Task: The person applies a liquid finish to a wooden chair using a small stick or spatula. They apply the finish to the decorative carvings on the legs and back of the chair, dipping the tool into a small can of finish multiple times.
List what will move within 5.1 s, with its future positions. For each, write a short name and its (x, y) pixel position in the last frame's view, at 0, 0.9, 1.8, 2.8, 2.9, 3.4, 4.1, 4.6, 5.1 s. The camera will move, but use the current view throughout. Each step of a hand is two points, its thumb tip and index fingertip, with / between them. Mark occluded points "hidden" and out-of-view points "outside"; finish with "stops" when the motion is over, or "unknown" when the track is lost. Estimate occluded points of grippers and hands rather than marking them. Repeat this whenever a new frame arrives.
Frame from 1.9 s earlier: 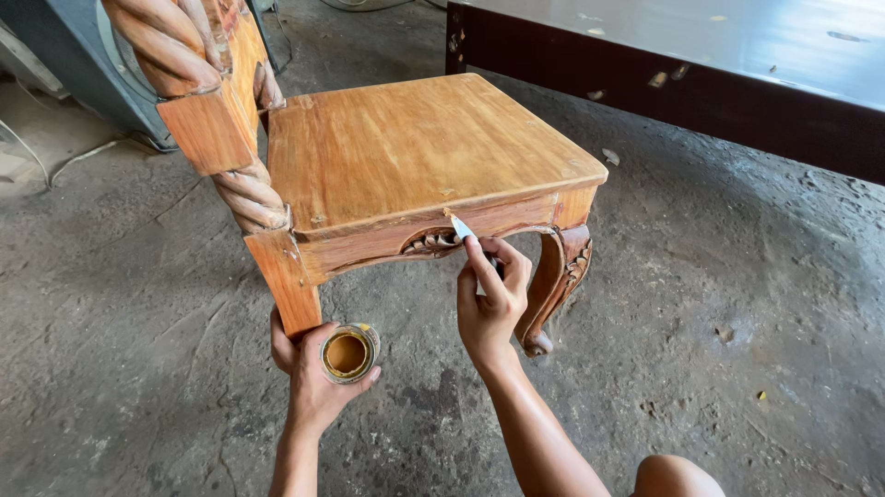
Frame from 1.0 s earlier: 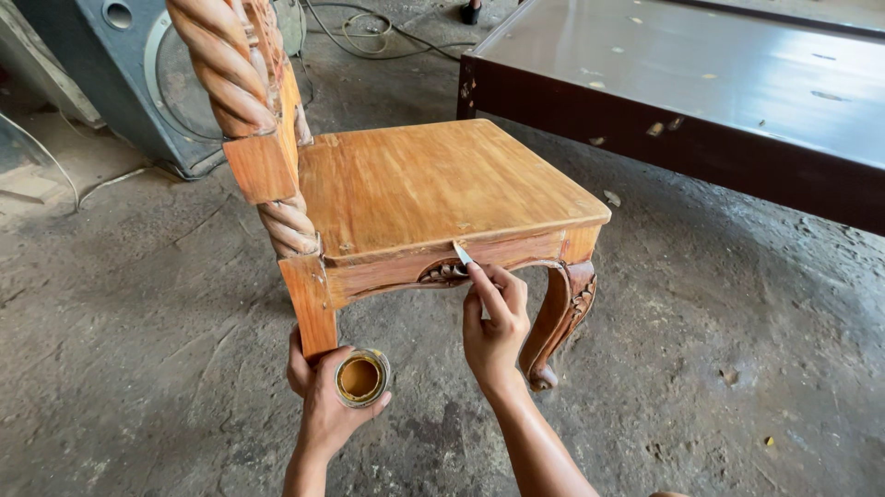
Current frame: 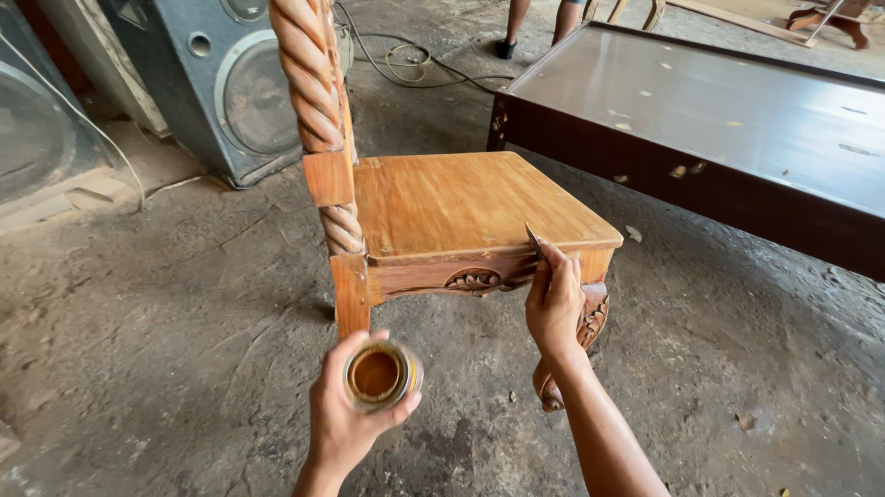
small yellow can of wood finish: (380, 374) (441, 193) (437, 198) (441, 197) (442, 197) (454, 198) (452, 212) (443, 202) (428, 203)
small metal knife with black grip: (541, 251) (548, 287) (528, 284) (527, 287) (521, 288) (577, 287) (549, 216) (601, 241) (570, 312)
left hand: (416, 395)/(365, 334) (477, 206)/(419, 166) (470, 199)/(417, 171) (477, 214)/(422, 173) (476, 213)/(424, 174) (484, 221)/(435, 168) (476, 240)/(430, 177) (474, 223)/(417, 171) (466, 216)/(410, 183)
right hand: (544, 261)/(546, 246) (555, 298)/(553, 275) (530, 298)/(532, 276) (522, 303)/(525, 273) (521, 308)/(520, 278) (561, 283)/(553, 253) (511, 223)/(495, 205) (580, 249)/(588, 216) (566, 322)/(576, 300)

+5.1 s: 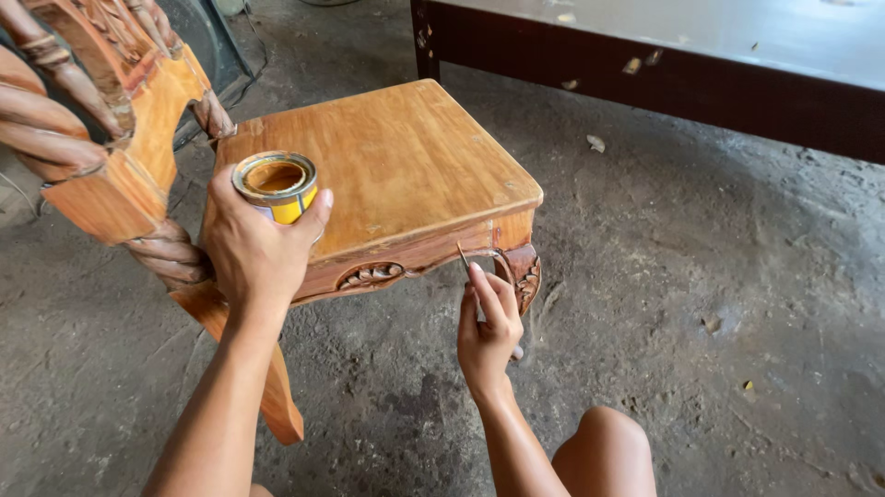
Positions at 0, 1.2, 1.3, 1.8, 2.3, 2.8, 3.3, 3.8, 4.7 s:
small yellow can of wood finish: (277, 189) (286, 193) (284, 193) (281, 189) (281, 192) (278, 191) (280, 182) (358, 173) (344, 152)
small metal knife with black grip: (473, 279) (474, 269) (474, 270) (480, 268) (481, 268) (498, 285) (546, 321) (526, 339) (361, 297)
left hand: (329, 195)/(246, 169) (338, 199)/(257, 177) (338, 200)/(256, 176) (333, 197)/(251, 178) (333, 198)/(252, 181) (330, 201)/(252, 183) (325, 187)/(252, 165) (403, 180)/(327, 140) (379, 158)/(311, 138)
right hand: (473, 288)/(475, 265) (470, 282)/(471, 255) (472, 280)/(472, 254) (477, 279)/(481, 256) (476, 277)/(480, 252) (491, 284)/(493, 265) (544, 323)/(548, 303) (524, 343)/(524, 322) (367, 306)/(357, 286)

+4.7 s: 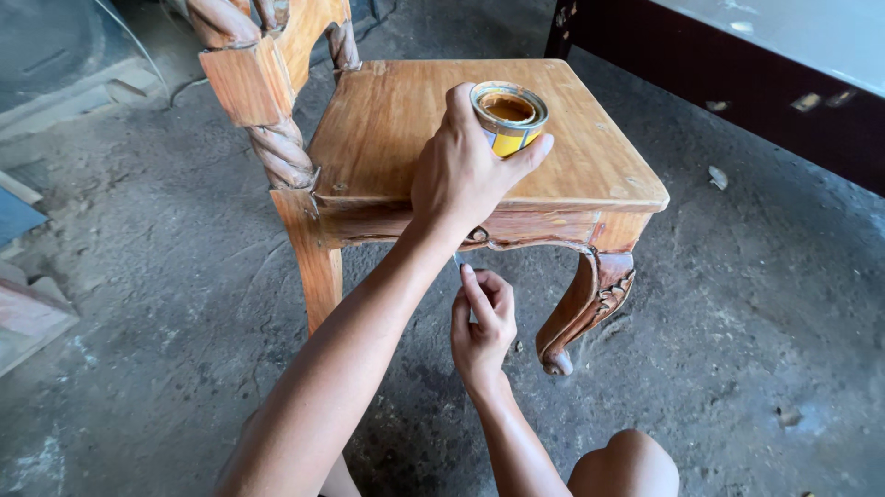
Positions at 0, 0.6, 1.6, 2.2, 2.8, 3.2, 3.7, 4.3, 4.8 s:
small yellow can of wood finish: (507, 120) (501, 118) (499, 124) (499, 124) (490, 132) (491, 143) stops
small metal knife with black grip: (465, 279) (482, 296) (499, 298) (494, 302) (564, 301) (568, 306) (557, 309) (627, 328) (629, 325)
left hand: (546, 138)/(476, 94) (540, 138)/(467, 92) (538, 146)/(467, 103) (538, 145)/(467, 103) (537, 154)/(465, 104) (537, 160)/(469, 118) (535, 161)/(464, 120) (539, 161)/(471, 113) (532, 159)/(466, 114)
right hand: (465, 290)/(466, 267) (470, 303)/(463, 276) (476, 297)/(461, 265) (474, 303)/(458, 273) (556, 314)/(570, 294) (557, 312)/(580, 292) (541, 313)/(566, 295) (604, 332)/(607, 303) (607, 329)/(608, 300)

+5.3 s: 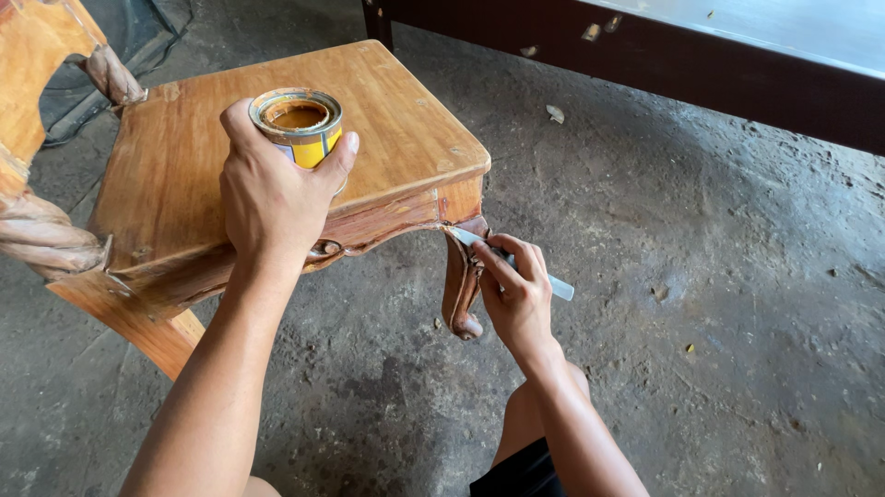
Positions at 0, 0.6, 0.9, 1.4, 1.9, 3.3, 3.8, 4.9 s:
small metal knife with black grip: (505, 258) (504, 259) (513, 264) (504, 263) (507, 264) (501, 278) (493, 274) (512, 271)
right hand: (490, 271)/(477, 242) (486, 271)/(475, 244) (493, 274)/(482, 245) (489, 275)/(475, 247) (488, 272)/(473, 247) (489, 288)/(482, 262) (484, 288)/(478, 258) (496, 285)/(486, 256)

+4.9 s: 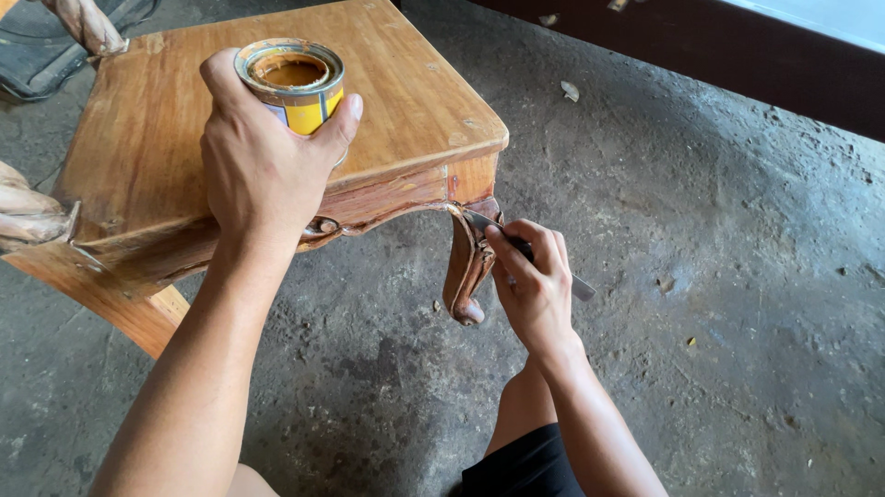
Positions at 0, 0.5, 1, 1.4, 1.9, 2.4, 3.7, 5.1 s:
small metal knife with black grip: (519, 247) (517, 238) (528, 239) (502, 258) (454, 258) (428, 264) (434, 285) (429, 239)
left hand: (351, 103)/(258, 72) (353, 101)/(255, 67) (356, 100)/(260, 67) (355, 98)/(254, 62) (354, 105)/(255, 75) (351, 102)/(252, 78) (356, 110)/(260, 81) (354, 118)/(261, 90)
right hand: (500, 262)/(491, 231) (491, 243)/(482, 217) (506, 248)/(493, 223) (503, 266)/(493, 241) (445, 263)/(456, 240) (423, 262)/(441, 246) (439, 276)/(459, 254) (430, 240)/(433, 230)

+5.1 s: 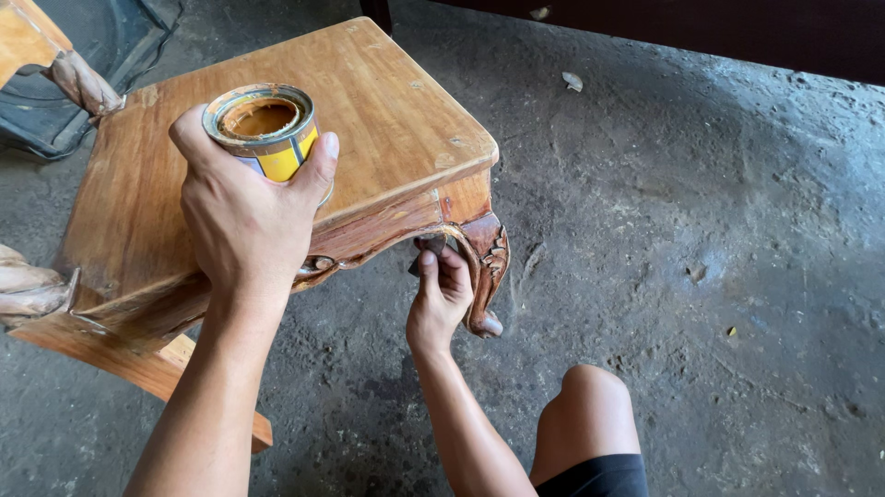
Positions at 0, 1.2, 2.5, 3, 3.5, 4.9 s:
small yellow can of wood finish: (264, 133) (258, 144) (260, 144) (259, 146) (314, 160) (328, 159)
small metal knife with black grip: (429, 257) (484, 286) (508, 279) (511, 286) (557, 278) (498, 303)
left hand: (331, 146)/(229, 127) (324, 143)/(209, 120) (323, 148)/(214, 122) (322, 150)/(215, 124) (375, 201)/(259, 116) (390, 183)/(284, 117)
right hand: (429, 258)/(432, 247) (476, 294)/(483, 262) (496, 290)/(482, 264) (505, 291)/(495, 269) (555, 282)/(558, 258) (498, 316)/(506, 304)

